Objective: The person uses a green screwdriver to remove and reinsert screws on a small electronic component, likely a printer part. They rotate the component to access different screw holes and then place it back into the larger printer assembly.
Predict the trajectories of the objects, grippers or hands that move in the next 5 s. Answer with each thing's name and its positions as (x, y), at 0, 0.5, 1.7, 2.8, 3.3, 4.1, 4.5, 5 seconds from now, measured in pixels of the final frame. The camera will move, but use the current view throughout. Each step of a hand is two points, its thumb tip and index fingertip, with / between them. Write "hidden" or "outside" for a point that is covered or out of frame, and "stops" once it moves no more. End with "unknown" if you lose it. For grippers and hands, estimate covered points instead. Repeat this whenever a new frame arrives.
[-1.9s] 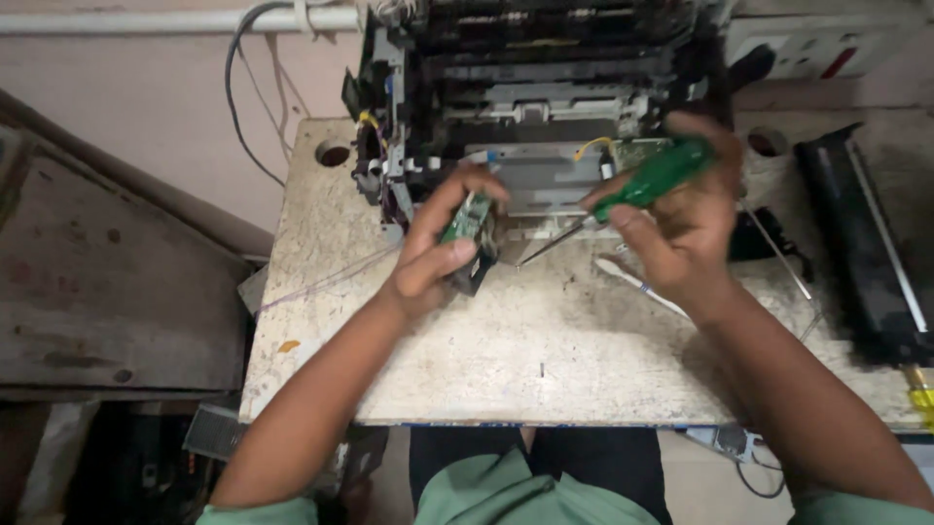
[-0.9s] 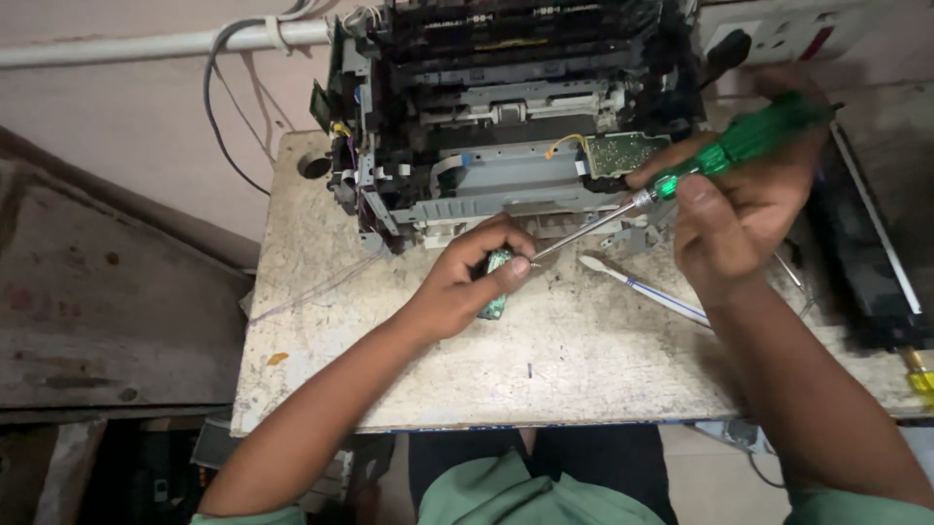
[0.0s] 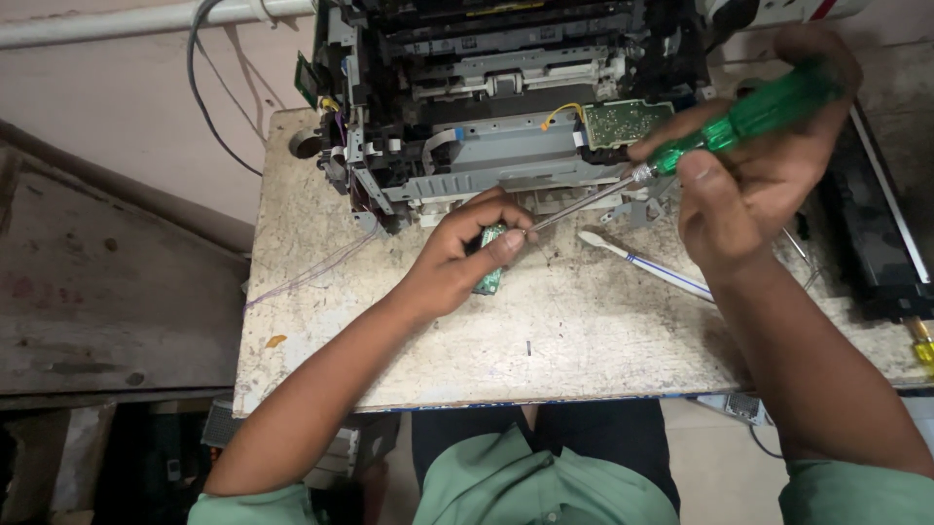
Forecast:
green-handled screwdriver: (689, 150) (679, 154) (670, 171) (658, 183) (663, 186) (659, 177) (658, 203) (651, 221)
small black module with green circuit board: (490, 260) (493, 260) (521, 281) (527, 277) (537, 286) (534, 288) (530, 285) (524, 280)
left hand: (524, 239)/(531, 241) (524, 237)/(535, 242) (509, 286)/(561, 213) (531, 278)/(542, 235) (541, 288)/(550, 245) (533, 293)/(549, 249) (530, 293)/(544, 249) (523, 286)/(537, 242)
right hand: (693, 152)/(794, 45) (660, 174)/(847, 88) (643, 189)/(809, 112) (626, 201)/(798, 125) (633, 204)/(790, 136) (652, 188)/(780, 88) (641, 225)/(763, 143) (621, 248)/(752, 171)

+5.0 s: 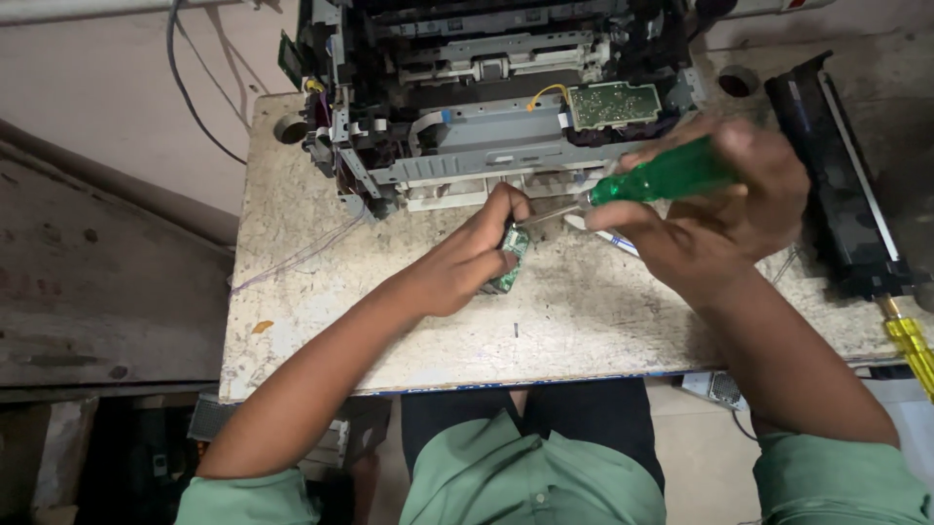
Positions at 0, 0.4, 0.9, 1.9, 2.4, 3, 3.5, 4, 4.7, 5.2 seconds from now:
green-handled screwdriver: (630, 187) (633, 202) (635, 173) (633, 166) (631, 175) (638, 179) (654, 186) (640, 190) (647, 197) (636, 198)
small black module with green circuit board: (511, 258) (516, 262) (516, 263) (517, 263) (513, 261) (517, 262) (537, 286) (519, 269) (521, 271) (511, 260)
left hand: (510, 264)/(523, 220) (517, 271)/(530, 230) (515, 270)/(530, 227) (514, 270)/(529, 228) (512, 266)/(528, 223) (517, 269)/(532, 227) (525, 290)/(539, 260) (514, 272)/(527, 234) (520, 277)/(532, 242) (510, 262)/(521, 224)
right hand: (603, 217)/(724, 130) (589, 237)/(703, 154) (610, 225)/(723, 140) (635, 174)/(724, 81) (630, 194)/(723, 84) (651, 194)/(713, 105) (662, 198)/(705, 110) (671, 210)/(735, 107) (703, 202)/(712, 132) (669, 200)/(694, 145)

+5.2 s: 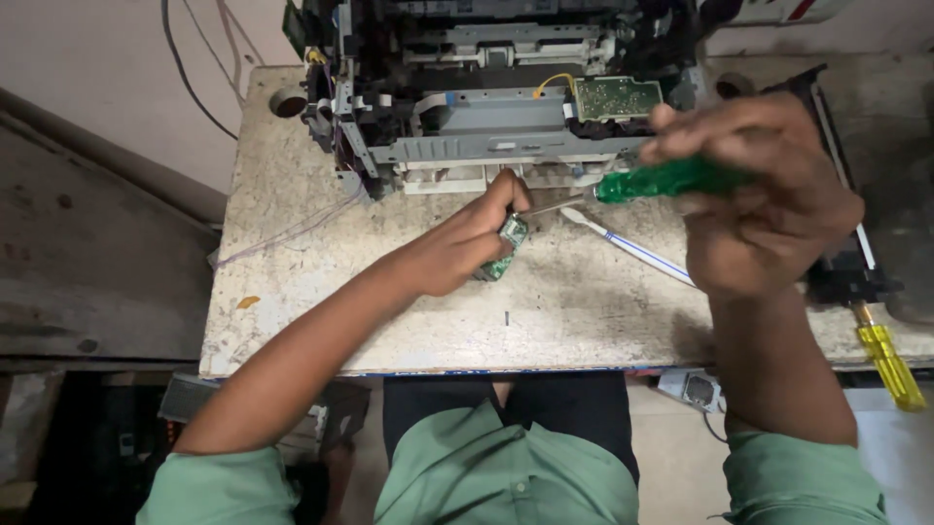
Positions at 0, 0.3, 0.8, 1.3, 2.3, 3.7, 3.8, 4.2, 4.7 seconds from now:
green-handled screwdriver: (639, 184) (649, 179) (649, 183) (645, 196) (661, 187) (641, 170) (640, 168) (639, 172) (628, 158)
small black module with green circuit board: (505, 246) (510, 253) (521, 262) (511, 251) (517, 259) (506, 260) (502, 256) (496, 251) (495, 252)
left hand: (504, 248)/(517, 212) (508, 256)/(522, 222) (511, 265)/(527, 235) (510, 257)/(526, 223) (513, 263)/(528, 235) (527, 220)/(536, 236) (523, 213)/(532, 238) (516, 205)/(527, 235) (517, 206)/(527, 235)
right hand: (671, 186)/(700, 133) (706, 182)/(705, 106) (714, 197)/(712, 130) (660, 206)/(693, 154) (680, 190)/(705, 138) (647, 176)/(678, 74) (636, 175)/(641, 102) (617, 182)/(613, 141) (591, 181)/(585, 138)

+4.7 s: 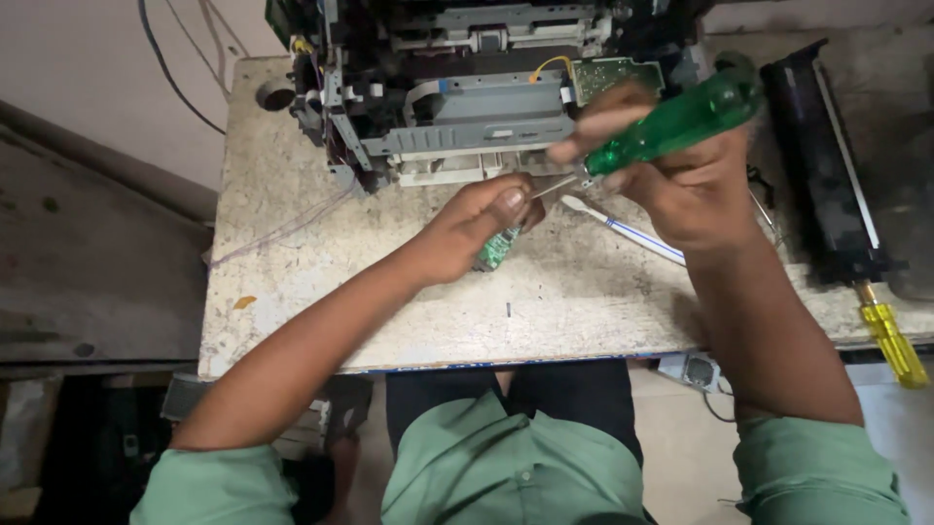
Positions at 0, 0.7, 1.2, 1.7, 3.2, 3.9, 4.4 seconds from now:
green-handled screwdriver: (636, 143) (722, 106) (594, 135) (596, 124) (543, 173) stops
small black module with green circuit board: (498, 244) (492, 232) (509, 197) (495, 209) (493, 212) stops
left hand: (519, 196)/(530, 225) (499, 185)/(538, 179) (505, 188)/(523, 132) (497, 198)/(501, 160) (416, 218)/(417, 196) (434, 213)/(428, 203) (410, 212)/(419, 205)
right hand: (598, 168)/(591, 123) (672, 128)/(650, 124) (579, 163)/(583, 181) (580, 149)/(581, 165) (509, 235)/(522, 178) stops

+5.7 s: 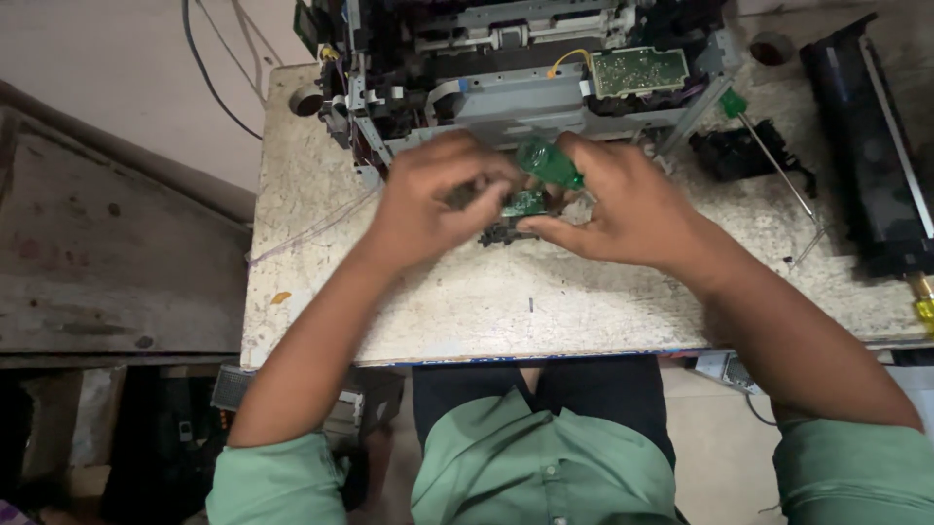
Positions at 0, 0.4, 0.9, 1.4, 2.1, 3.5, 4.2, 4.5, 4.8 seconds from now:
green-handled screwdriver: (555, 166) (562, 155) (684, 118) (646, 97) (596, 113) (704, 109) (628, 76) (580, 53) (601, 43)
left hand: (510, 185)/(515, 180) (525, 199)/(536, 186) (523, 191)/(525, 186) (519, 198)/(526, 187) (527, 202)/(524, 187) (527, 195)/(528, 175) (529, 191)/(537, 174) (531, 192)/(541, 179) (534, 191)/(543, 179)
right hand: (526, 237)/(542, 169) (532, 235)/(548, 188) (656, 129)/(682, 90) (632, 104)/(722, 15) (575, 128)/(618, 68) (702, 109)/(849, 38) (622, 119)/outside (600, 66)/(636, 18) (616, 52)/outside

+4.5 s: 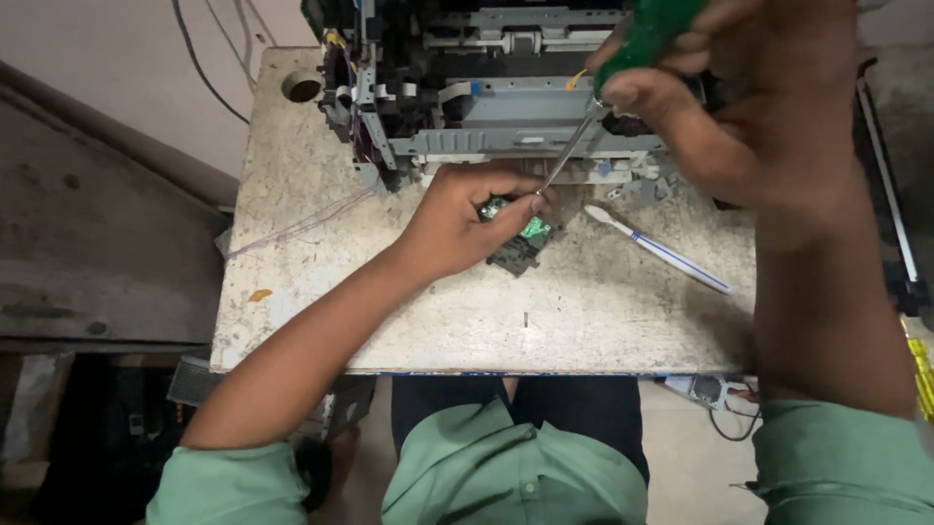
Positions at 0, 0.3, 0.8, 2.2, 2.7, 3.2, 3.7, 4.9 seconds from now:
green-handled screwdriver: (616, 73) (639, 65) (649, 66) (619, 114) (618, 109) (612, 109) (631, 102) (640, 100)
tiny metal screw: (537, 194) (537, 191) (539, 190) (553, 236) (556, 230) (555, 232) (557, 227) hidden
left hand: (536, 207)/(547, 194) (540, 206)/(550, 194) (538, 206)/(545, 192) (537, 208)/(543, 205) (539, 212)/(540, 211) (539, 290)/(540, 217) (546, 247)/(536, 220) (536, 231)/(539, 221)
right hand: (632, 88)/(684, 44) (651, 75)/(720, 22) (665, 73)/(730, 28) (619, 139)/outside (619, 139)/outside (599, 140)/(669, 8) (620, 134)/outside (636, 124)/(709, 12)

